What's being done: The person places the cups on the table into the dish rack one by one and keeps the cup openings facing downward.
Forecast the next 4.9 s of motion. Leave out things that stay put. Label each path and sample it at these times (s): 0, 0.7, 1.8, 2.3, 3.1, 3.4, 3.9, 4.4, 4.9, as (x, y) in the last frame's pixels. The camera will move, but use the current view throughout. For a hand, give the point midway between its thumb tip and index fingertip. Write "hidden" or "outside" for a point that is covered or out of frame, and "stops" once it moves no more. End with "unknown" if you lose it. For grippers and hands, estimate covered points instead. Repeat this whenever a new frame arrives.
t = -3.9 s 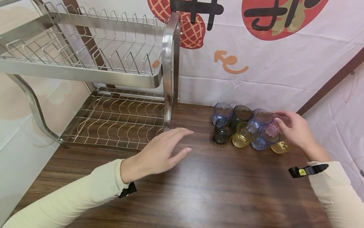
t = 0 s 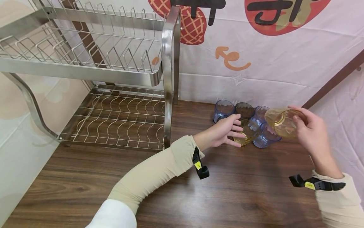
yellow translucent cup: (284, 123) (260, 123) (254, 124) (250, 124) (248, 131) (247, 132) (246, 134) (244, 138) (240, 143)
left hand: (234, 119) (246, 110) (249, 114) (245, 114) (244, 121) (243, 124) (241, 126) (241, 131) (238, 137)
right hand: (284, 111) (263, 113) (259, 120) (259, 119) (272, 114) (272, 118) (272, 126) (268, 129) (267, 131)

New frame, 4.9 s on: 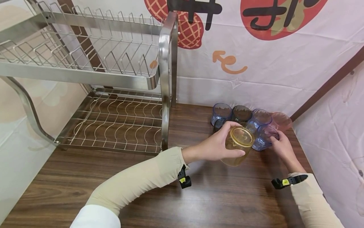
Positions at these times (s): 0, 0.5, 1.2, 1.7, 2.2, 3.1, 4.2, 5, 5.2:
yellow translucent cup: (237, 146) (232, 149) (220, 150) (211, 153) (202, 152) (183, 150) (146, 147) (136, 128) (137, 126)
left hand: (235, 140) (230, 143) (218, 144) (210, 147) (201, 146) (180, 143) (141, 139) (129, 120) (130, 118)

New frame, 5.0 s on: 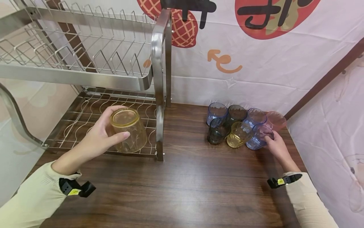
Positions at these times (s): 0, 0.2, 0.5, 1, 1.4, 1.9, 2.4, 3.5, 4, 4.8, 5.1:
yellow translucent cup: (129, 130) (130, 128) (133, 124) (137, 118) (139, 114) (142, 108) (145, 103) (150, 97) stops
left hand: (122, 122) (123, 119) (126, 116) (130, 110) (131, 106) (135, 101) (140, 98) (147, 91) (148, 95) stops

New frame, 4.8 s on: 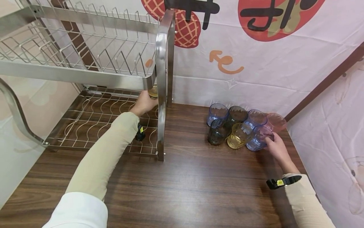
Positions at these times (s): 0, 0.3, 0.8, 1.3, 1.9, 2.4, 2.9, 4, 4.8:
blue translucent cup: (260, 138) (260, 138) (260, 138) (260, 138) (260, 138) (260, 138) (260, 139) hidden (268, 136)
left hand: (150, 94) (150, 95) (150, 98) (151, 96) (149, 92) (146, 90) (143, 92) (132, 92) (130, 98)

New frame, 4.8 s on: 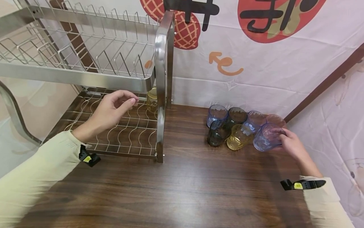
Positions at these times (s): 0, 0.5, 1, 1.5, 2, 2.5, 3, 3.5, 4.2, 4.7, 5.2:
blue translucent cup: (267, 137) (268, 138) (269, 138) (268, 138) (265, 138) (261, 136) (257, 135) (254, 136) (251, 137) (248, 138) (243, 139)
left hand: (129, 100) (124, 103) (124, 110) (133, 117) (150, 125) (168, 126) (179, 129) (184, 131) (193, 133) (195, 133) (199, 132)
right hand: (267, 133) (267, 132) (268, 132) (267, 132) (264, 132) (260, 129) (256, 128) (251, 127) (247, 125) (246, 126) (243, 128)

